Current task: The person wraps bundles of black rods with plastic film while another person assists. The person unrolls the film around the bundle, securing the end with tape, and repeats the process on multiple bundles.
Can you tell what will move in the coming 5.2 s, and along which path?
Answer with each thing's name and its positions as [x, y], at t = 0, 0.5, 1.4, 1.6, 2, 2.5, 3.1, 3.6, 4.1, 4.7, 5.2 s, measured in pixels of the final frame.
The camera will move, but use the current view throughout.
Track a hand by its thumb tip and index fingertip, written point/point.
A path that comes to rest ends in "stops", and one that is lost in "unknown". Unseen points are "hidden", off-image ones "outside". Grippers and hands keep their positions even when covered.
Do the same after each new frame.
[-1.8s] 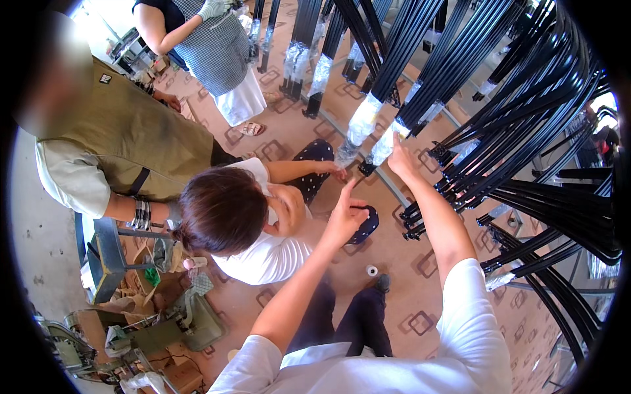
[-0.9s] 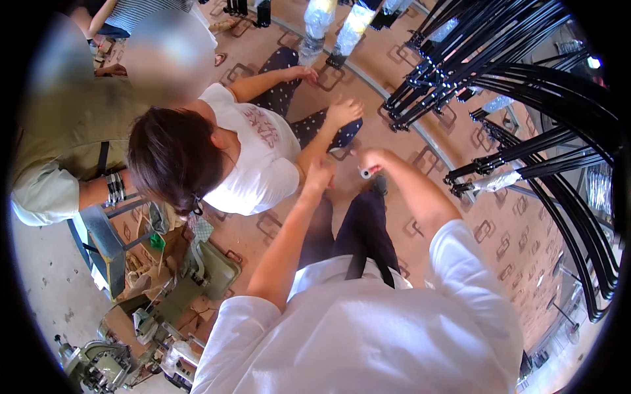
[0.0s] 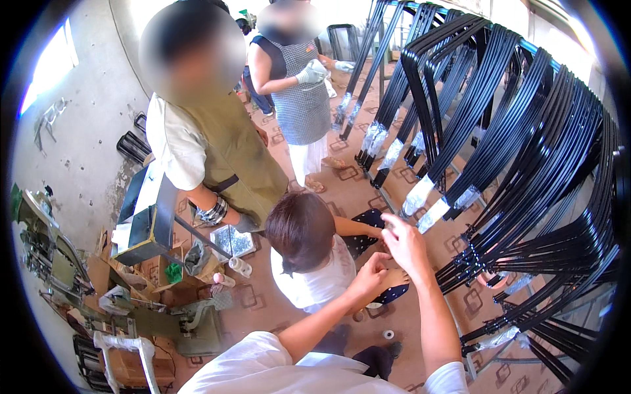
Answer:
yellow tape roll: hidden hidden [352, 343] [369, 353] [365, 286] [393, 197] [371, 176] [384, 219] [423, 211] [433, 207] [442, 150]
left hand: [384, 272]/[387, 260] [368, 347]/[373, 343] [342, 367]/[344, 369] [349, 364]/[360, 367] [314, 254]/[347, 259] [339, 194]/[346, 181] [343, 160]/[336, 135] [364, 174]/[369, 171] [414, 190]/[420, 185] [422, 195]/[430, 181] [411, 151]/[414, 153]
right hand: [387, 231]/[388, 215] [378, 342]/[377, 342] [354, 344]/[352, 344] [377, 356]/[378, 347] [369, 292]/[373, 258] [392, 186]/[415, 166] [359, 156]/[369, 132] [389, 196]/[397, 188] [427, 193]/[431, 183] [434, 188]/[432, 187] [451, 140]/[452, 135]

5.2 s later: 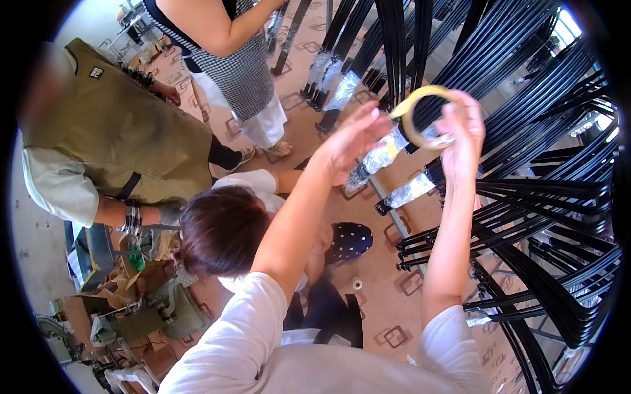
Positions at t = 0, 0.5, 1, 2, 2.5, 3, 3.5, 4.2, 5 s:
yellow tape roll: [432, 117] [384, 199] [339, 115] [326, 321] [314, 246] [329, 226] [322, 214] [361, 153] [384, 143]
left hand: [376, 110]/[378, 105] [347, 187]/[344, 177] [268, 201]/[280, 166] [323, 332]/[326, 316] [321, 250]/[324, 246] [337, 236]/[338, 229] [334, 228]/[331, 215] [381, 163]/[374, 152] [390, 159]/[390, 152]
right hand: [451, 104]/[452, 94] [389, 187]/[385, 177] [373, 131]/[343, 111] [324, 326]/[337, 315] [364, 238]/[382, 212] [388, 204]/[391, 179] [399, 196]/[397, 206] [417, 169]/[412, 159] [429, 173]/[433, 179]

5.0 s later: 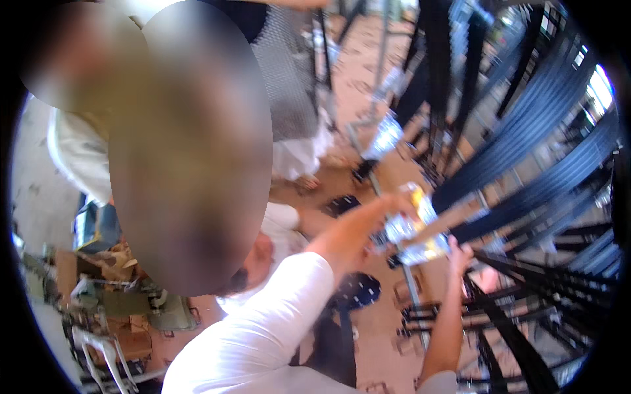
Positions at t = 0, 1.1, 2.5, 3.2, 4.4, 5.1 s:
yellow tape roll: [411, 200] [354, 309] outside outside [343, 336] [377, 323]
left hand: [414, 218]/[415, 210] [352, 330]/[355, 323] outside outside [341, 335]/[345, 334] [343, 334]/[353, 332]
right hand: [450, 237]/[453, 244] [370, 312]/[368, 309] outside outside [319, 374]/[319, 372] [318, 378]/[317, 375]

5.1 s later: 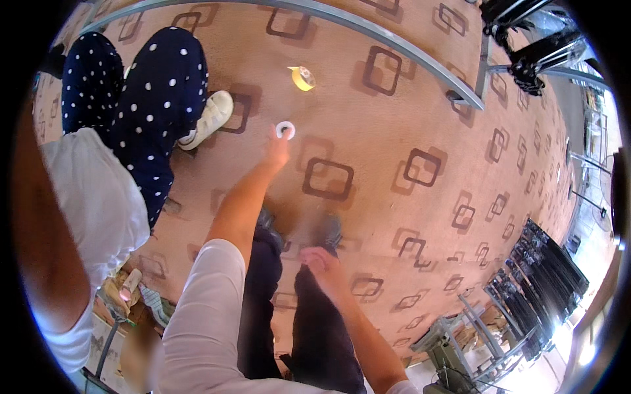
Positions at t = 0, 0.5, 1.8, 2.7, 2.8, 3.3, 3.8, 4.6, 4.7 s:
plastic film roll: [285, 130] [292, 148] hidden hidden hidden hidden hidden hidden hidden
left hand: [285, 148]/[292, 131] [294, 157]/[279, 145] unknown
right hand: [308, 258]/[304, 254] [334, 265]/[327, 259] unknown

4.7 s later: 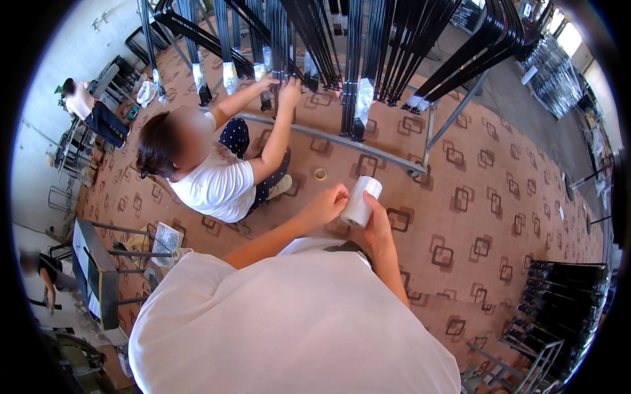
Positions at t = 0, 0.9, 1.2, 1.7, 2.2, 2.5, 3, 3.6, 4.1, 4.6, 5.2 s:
plastic film roll: [362, 201] [357, 196] [358, 194] [447, 193] [523, 163] [537, 111] [511, 61] [470, 28] [423, 1] outside outside
left hand: [346, 200]/[345, 198] [342, 197]/[342, 194] [341, 189]/[341, 190] [440, 179]/[436, 182] [521, 151]/[517, 151] [533, 101]/[530, 102] [505, 54]/[503, 56] [463, 25]/[463, 27] [418, 1]/[418, 2] outside outside
right hand: [368, 192]/[356, 192] [363, 188]/[352, 188] [365, 187]/[356, 188] [455, 185]/[449, 185] [527, 157]/[522, 159] [538, 107]/[535, 109] [515, 58]/[508, 58] [472, 25]/[467, 26] outside/[420, 0] outside outside

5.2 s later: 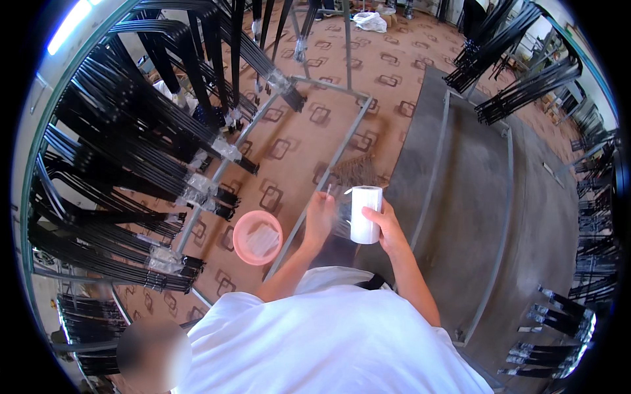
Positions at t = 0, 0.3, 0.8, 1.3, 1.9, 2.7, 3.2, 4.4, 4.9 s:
plastic film roll: [366, 215] [370, 161] [344, 99] [337, 69] [347, 41] outside outside [297, 3] [299, 1]
thick bundle of black rods: [251, 54] [251, 54] [251, 54] [251, 54] [251, 54] [232, 40] [236, 12] [265, 25] [281, 48]
thin bundle of black rods: hidden [285, 9] [285, 9] [285, 9] [285, 9] outside outside [266, 4] [283, 18]
left hand: [330, 198]/[329, 202] [342, 150]/[342, 155] [310, 104]/[310, 109] [311, 82]/[313, 85] [333, 55]/[336, 59] outside outside outside outside
right hand: [364, 208]/[362, 197] [368, 147]/[365, 148] [342, 84]/[337, 91] [334, 56]/[328, 63] [349, 30]/[339, 37] [305, 0]/outside outside [302, 7]/outside [305, 5]/[290, 3]

